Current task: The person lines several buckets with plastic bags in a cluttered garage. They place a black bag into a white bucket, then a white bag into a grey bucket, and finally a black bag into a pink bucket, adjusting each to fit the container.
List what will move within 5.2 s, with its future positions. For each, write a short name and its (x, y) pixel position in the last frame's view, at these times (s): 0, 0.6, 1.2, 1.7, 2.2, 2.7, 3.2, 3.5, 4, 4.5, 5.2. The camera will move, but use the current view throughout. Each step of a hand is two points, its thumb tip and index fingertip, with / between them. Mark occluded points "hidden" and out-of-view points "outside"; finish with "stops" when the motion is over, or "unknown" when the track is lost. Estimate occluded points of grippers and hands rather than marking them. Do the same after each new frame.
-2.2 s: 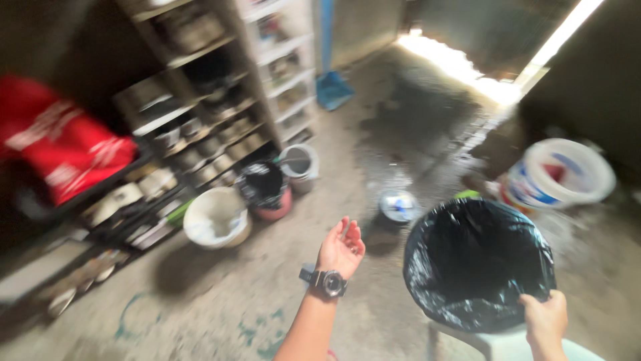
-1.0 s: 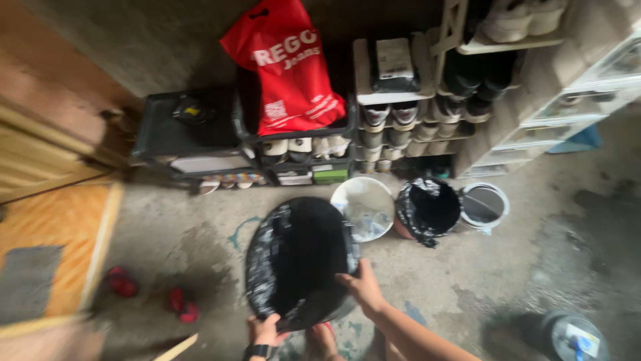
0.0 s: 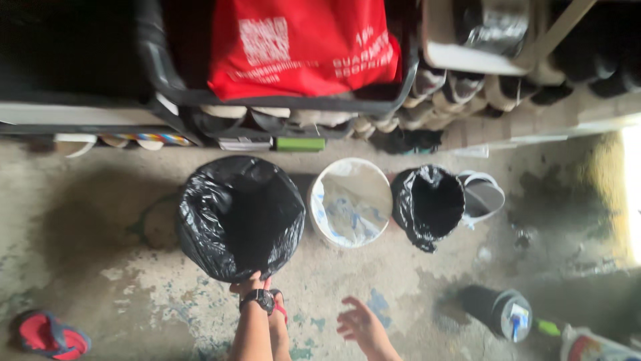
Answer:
large bucket lined with a black bag: (241, 217) (271, 223) (271, 223) (271, 223) (271, 223) hidden hidden hidden hidden hidden hidden
small grey bin: (479, 198) (479, 198) (479, 198) (479, 198) (544, 244) outside outside outside outside outside outside
round grey swing lid: (482, 198) (482, 198) (482, 198) (482, 198) (545, 251) outside outside outside outside outside outside
white plastic bag with blue print: hidden hidden (476, 231) (476, 231) (529, 260) outside outside outside outside outside hidden
left hand: (260, 268)/(239, 277) (315, 265)/(312, 259) (351, 267)/(346, 261) (450, 275)/(445, 267) (385, 287)/(377, 278) (550, 301)/(540, 295) outside outside outside outside outside
right hand: (343, 317)/(343, 303) (361, 329)/(360, 319) (440, 268)/(435, 264) (433, 240)/(427, 243) (481, 276)/(500, 281) (525, 334)/(553, 343) outside outside outside outside outside

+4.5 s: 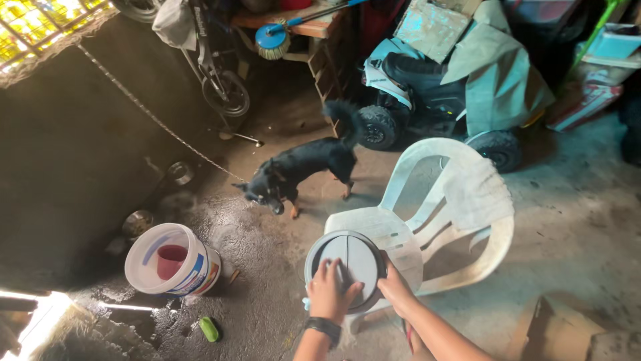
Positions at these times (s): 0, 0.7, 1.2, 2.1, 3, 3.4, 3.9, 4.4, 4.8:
small grey bin: (348, 273) (363, 212) (389, 225) (385, 222) (376, 212) (375, 217) (377, 200) (378, 207) (401, 217)
round grey swing lid: (345, 270) (364, 219) (370, 239) (346, 233) (340, 221) (339, 230) (304, 241) (332, 251) (351, 249)
white plastic bag with blue print: (307, 303) hidden hidden (364, 220) (362, 219) (362, 225) (364, 216) (379, 211) (402, 218)
left hand: (353, 280)/(334, 258) (330, 234)/(323, 224) (376, 236)/(382, 227) (364, 245)/(360, 250) (360, 237)/(347, 242) (364, 246)/(349, 246) (325, 259)/(311, 262) (323, 276)/(319, 274) (336, 268)/(324, 277)
right hand: (375, 278)/(378, 249) (403, 230)/(394, 213) (408, 255)/(380, 226) (388, 261)/(362, 223) (388, 245)/(362, 214) (391, 250)/(365, 220) (392, 236)/(371, 208) (406, 197)/(394, 183) (433, 218)/(431, 206)

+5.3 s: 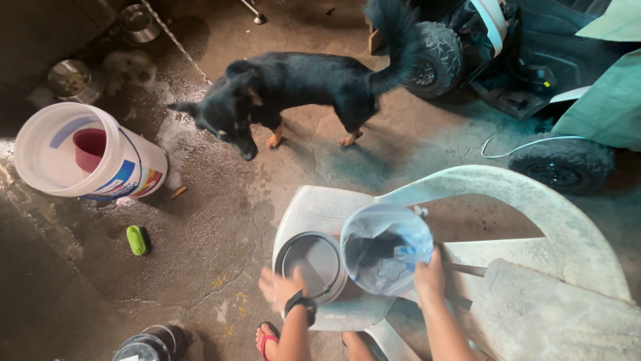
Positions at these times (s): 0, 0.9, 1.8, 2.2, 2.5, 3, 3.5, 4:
small grey bin: (387, 251) (373, 309) (379, 324) (378, 325) (377, 328) (373, 324) (394, 327) (394, 327)
white plastic bag with blue print: (387, 249) (365, 296) (366, 303) (364, 300) (362, 301) (361, 301) (362, 289) (362, 283)
left hand: (295, 266)/(264, 266) (343, 243)/(344, 242) (351, 260)/(351, 253) (322, 243)/(322, 242) (317, 241)/(319, 242) (334, 228)/(330, 222) (352, 245)/(348, 224) (340, 229)/(330, 215)
right hand: (421, 262)/(429, 242) (395, 280)/(376, 262) (395, 272)/(382, 254) (393, 273)/(381, 254) (393, 274)/(382, 260) (384, 274)/(387, 266) (364, 241)/(364, 241) (360, 246)/(362, 236)

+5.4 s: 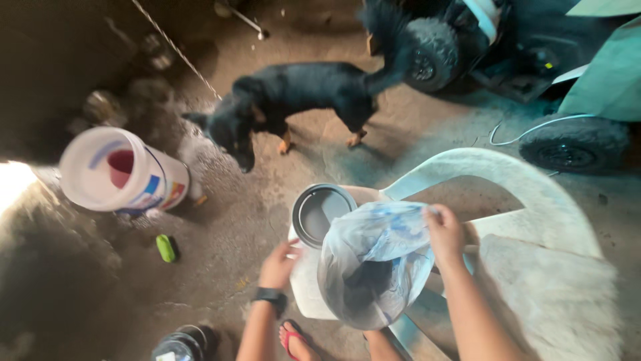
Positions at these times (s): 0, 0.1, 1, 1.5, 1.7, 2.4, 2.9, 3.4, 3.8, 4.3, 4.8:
white plastic bag with blue print: (375, 256) (368, 254) (372, 151) outside (415, 81) (413, 132) (386, 114) (385, 136) (384, 131) (411, 157) (452, 172)
left hand: (302, 250)/(298, 245) (327, 270)/(315, 256) (273, 152)/(270, 118) (304, 64)/(295, 11) (306, 112)/(315, 57) (313, 62)/(310, 35) (355, 83)/(358, 3) (296, 103)/(312, 110) (319, 90)/(306, 77) (329, 109)/(320, 109) (365, 208)/(384, 169)
right hand: (425, 212)/(427, 212) (404, 224)/(404, 219) (485, 151)/(468, 121) (529, 67)/(547, 9) (512, 136)/(499, 97) (521, 121)/(532, 71) (429, 118)/(440, 86) (497, 61)/(487, 56) (485, 144)/(475, 136) (500, 201)/(479, 181) (546, 165)/(610, 109)

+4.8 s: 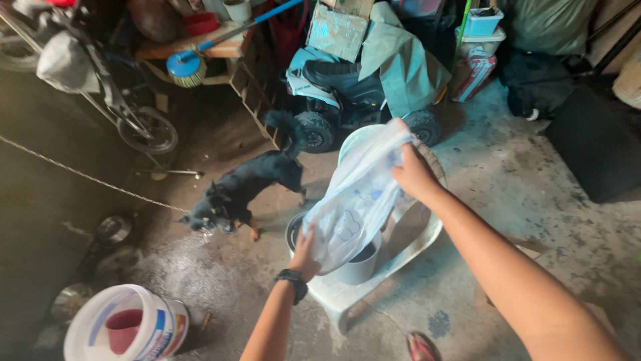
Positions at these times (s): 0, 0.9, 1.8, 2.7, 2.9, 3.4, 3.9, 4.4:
white plastic bag with blue print: (355, 201) (325, 258) (336, 285) (340, 275) (341, 282) (337, 276) (341, 296) (339, 301)
left hand: (318, 263)/(314, 225) (303, 288)/(284, 278) (312, 325)/(301, 297) (299, 288)/(297, 275) (303, 302)/(294, 299) (319, 302)/(296, 295) (295, 322)/(295, 316) (317, 318)/(290, 302)
right hand: (397, 167)/(399, 123) (353, 220)/(340, 211) (364, 245)/(352, 240) (359, 228)/(353, 225) (364, 243)/(364, 240) (376, 278)/(375, 261) (394, 302)/(385, 294) (373, 294)/(371, 273)

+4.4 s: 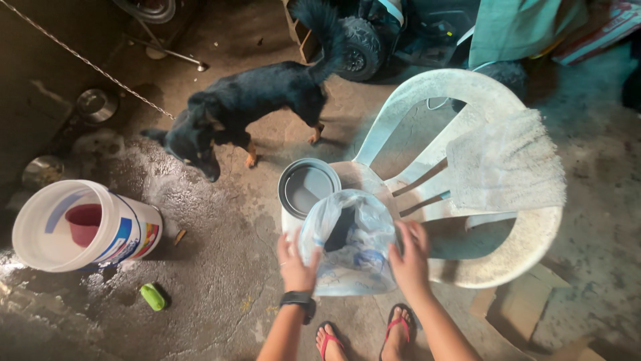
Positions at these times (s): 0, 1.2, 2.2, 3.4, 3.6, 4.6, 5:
small grey bin: (350, 241) (358, 222) (363, 214) (351, 218) (351, 218) (360, 222) (361, 224)
white plastic bag with blue print: (349, 243) (359, 223) (364, 217) (349, 226) (353, 229) (358, 227) (359, 227)
left hand: (321, 252)/(297, 230) (308, 225)/(301, 214) (284, 205)/(307, 195) (347, 263)/(358, 265) (343, 268)/(353, 269) (323, 276)/(327, 276) (303, 280)/(283, 264)
right hand: (387, 246)/(391, 224) (373, 195)/(373, 182) (397, 196)/(403, 193) (356, 289)/(356, 268) (377, 279)/(376, 265) (340, 269)/(335, 265) (338, 271)/(338, 267)

